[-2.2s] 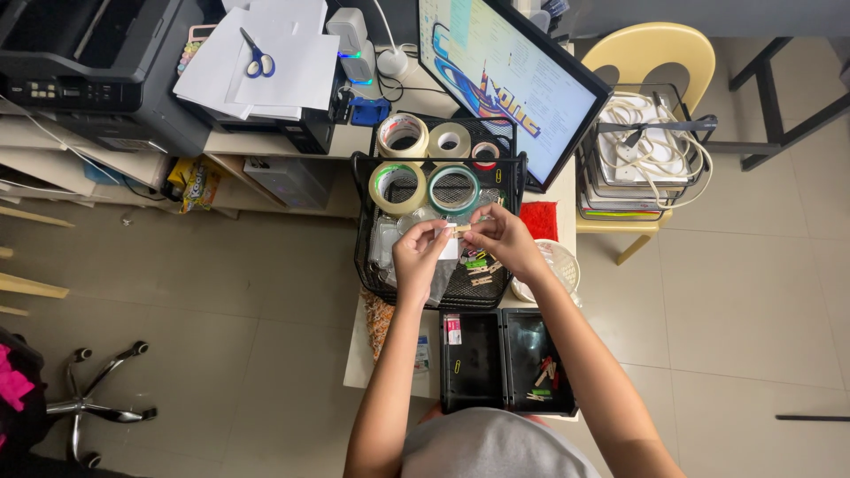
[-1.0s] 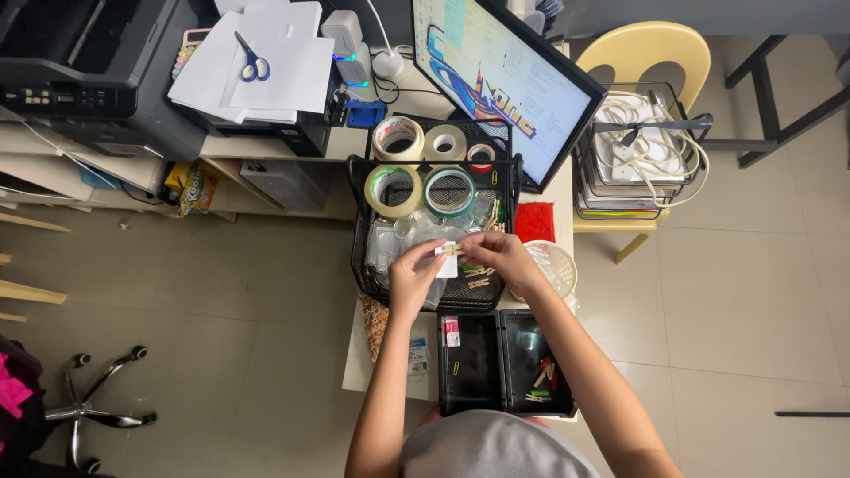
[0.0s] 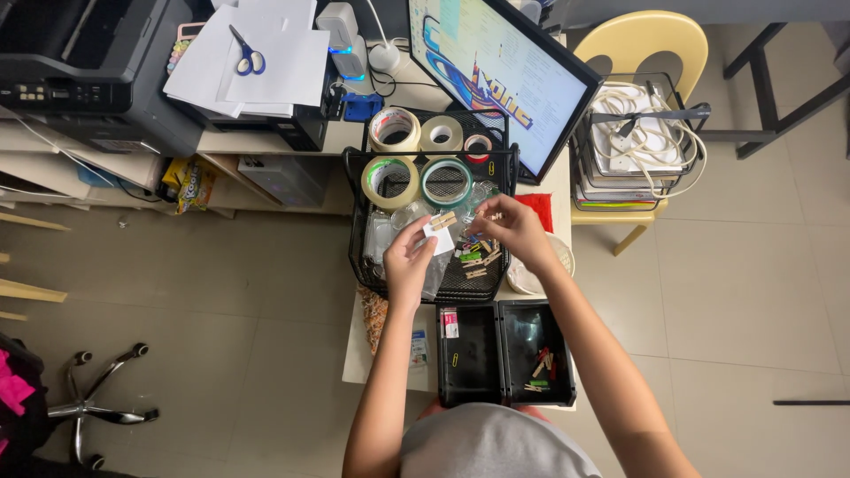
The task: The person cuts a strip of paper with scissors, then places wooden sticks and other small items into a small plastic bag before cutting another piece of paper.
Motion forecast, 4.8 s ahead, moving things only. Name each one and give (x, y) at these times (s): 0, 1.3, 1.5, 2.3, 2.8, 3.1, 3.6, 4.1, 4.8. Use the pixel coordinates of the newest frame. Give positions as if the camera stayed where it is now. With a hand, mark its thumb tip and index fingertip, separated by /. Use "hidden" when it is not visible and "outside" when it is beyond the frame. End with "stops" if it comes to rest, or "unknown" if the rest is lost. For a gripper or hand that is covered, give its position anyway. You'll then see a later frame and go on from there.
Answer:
small white paper card: (438, 236) (454, 239) (454, 240) (450, 244) (445, 245) (444, 244) (448, 241) (454, 240) (458, 242)
mini wooden clothespin: (442, 218) (455, 219) (455, 218) (451, 223) (445, 224) (444, 223) (449, 220) (459, 220) (463, 220)
mini wooden clothespin: (445, 223) (458, 223) (457, 224) (454, 227) (448, 229) (447, 228) (452, 225) (461, 225) (465, 225)
mini wooden clothespin: (479, 219) (463, 228) (462, 227) (458, 231) (452, 234) (450, 234) (455, 230) (464, 231) (466, 231)
left hand: (437, 240)/(430, 217) (451, 241)/(443, 219) (451, 241)/(442, 219) (447, 245)/(438, 222) (442, 248)/(434, 226) (442, 247)/(433, 226) (446, 244)/(437, 222) (454, 243)/(445, 220) (457, 246)/(450, 219)
right hand: (478, 224)/(478, 214) (470, 228)/(469, 226) (472, 228)/(471, 225) (468, 231)/(467, 227) (502, 213)/(495, 200) (484, 220)/(486, 210) (488, 234)/(486, 226) (493, 235)/(503, 221) (484, 235)/(498, 218)

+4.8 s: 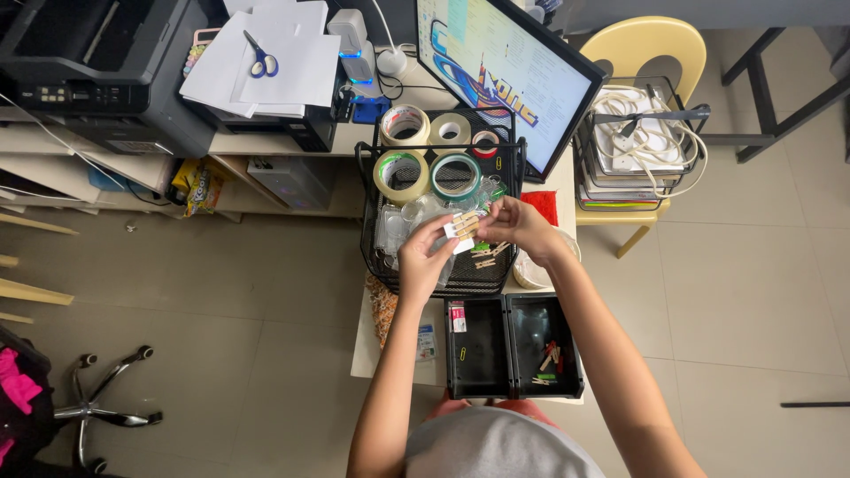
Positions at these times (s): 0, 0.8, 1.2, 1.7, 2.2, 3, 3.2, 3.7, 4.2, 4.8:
mini wooden clothespin: hidden (488, 211) (483, 223) (476, 237) (475, 234) (477, 233) (476, 234) (462, 229) stops
right hand: (484, 232)/(498, 216) (498, 208)/(494, 204) (491, 225)/(493, 215) (484, 236)/(507, 224) (487, 229)/(509, 227) (488, 233)/(508, 228) (487, 233)/(505, 226) (509, 227)/(507, 219) (500, 228)/(505, 218) (488, 217)/(489, 206)

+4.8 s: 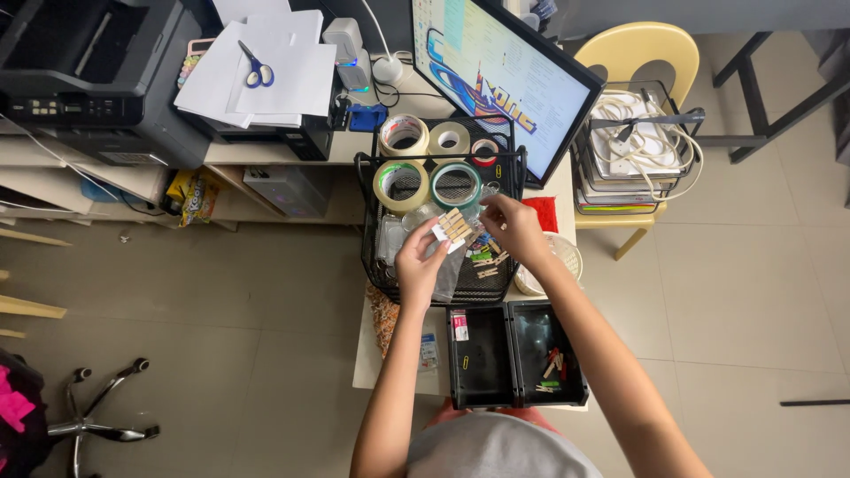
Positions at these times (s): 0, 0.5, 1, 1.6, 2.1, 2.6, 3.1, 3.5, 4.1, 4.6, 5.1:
small white paper card: (449, 236) (450, 231) (453, 228) (451, 229) (448, 232) (449, 251) (452, 261) (441, 256) (460, 246) (443, 225) (441, 227)
mini wooden clothespin: (448, 216) (450, 210) (453, 207) (452, 208) (446, 218) (437, 250) (441, 244) (444, 240) (449, 232) (460, 231) (461, 233)
mini wooden clothespin: (450, 220) (452, 214) (455, 211) (455, 211) (451, 221) (441, 247) (443, 244) (445, 242) (448, 238) (453, 233) (455, 236)
mini wooden clothespin: (454, 226) (456, 219) (460, 216) (459, 217) (457, 223) (446, 244) (447, 244) (447, 244) (448, 244) (447, 235) (448, 237)
mini wooden clothespin: (457, 231) (459, 224) (462, 220) (462, 221) (462, 224) (450, 241) (450, 244) (449, 247) (449, 251) (440, 236) hidden
mini wooden clothespin: (461, 235) (463, 228) (466, 224) (465, 225) (468, 225) (455, 238) (453, 245) (452, 249) (449, 257) (435, 236) hidden
mini wooden clothespin: (481, 215) (474, 229) (470, 229) (470, 229) (474, 226) (459, 236) (455, 244) (453, 251) (448, 263) (428, 238) hidden
left hand: (450, 243)/(437, 218) (453, 239)/(437, 212) (457, 236)/(441, 209) (454, 236)/(439, 210) (461, 243)/(433, 210) (460, 252)/(459, 241) (454, 247)/(456, 245) (434, 239)/(438, 233) (443, 240)/(447, 231) stops
right hand: (481, 221)/(482, 210) (487, 222)/(485, 219) (481, 225)/(478, 224) (481, 225)/(478, 221) (469, 229)/(470, 213) (466, 231)/(458, 217) (476, 224)/(467, 218) (496, 212)/(493, 205) (463, 232)/(462, 234) (465, 242)/(461, 235) (468, 243)/(466, 242)

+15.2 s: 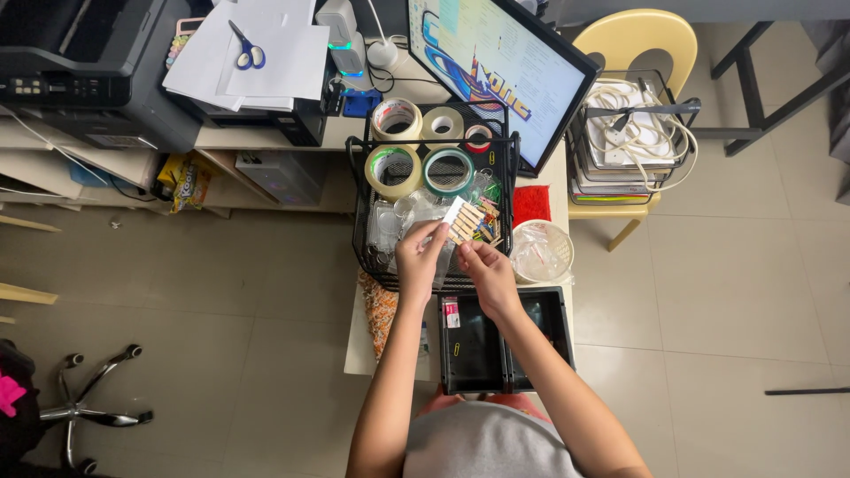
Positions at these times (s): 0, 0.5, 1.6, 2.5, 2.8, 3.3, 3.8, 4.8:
small white paper card: (454, 214) (459, 216) (456, 259) (440, 244) (439, 245) (440, 248) (453, 236) (449, 236)
mini wooden clothespin: hidden hidden hidden hidden (464, 216) (449, 230) (450, 218) (466, 224)
left hand: (444, 228)/(447, 220) (451, 231)/(453, 219) (458, 257)/(455, 243) (434, 239)/(432, 227) (443, 238)/(437, 227) (448, 239)/(443, 228) (454, 224)/(447, 217) (441, 227)/(431, 218)
right hand: (464, 246)/(457, 251) (471, 246)/(465, 251) (471, 247)/(464, 222) (464, 225)/(473, 216) (467, 224)/(456, 212) (451, 234)/(451, 226) (456, 218)/(455, 213) (484, 218)/(483, 219)

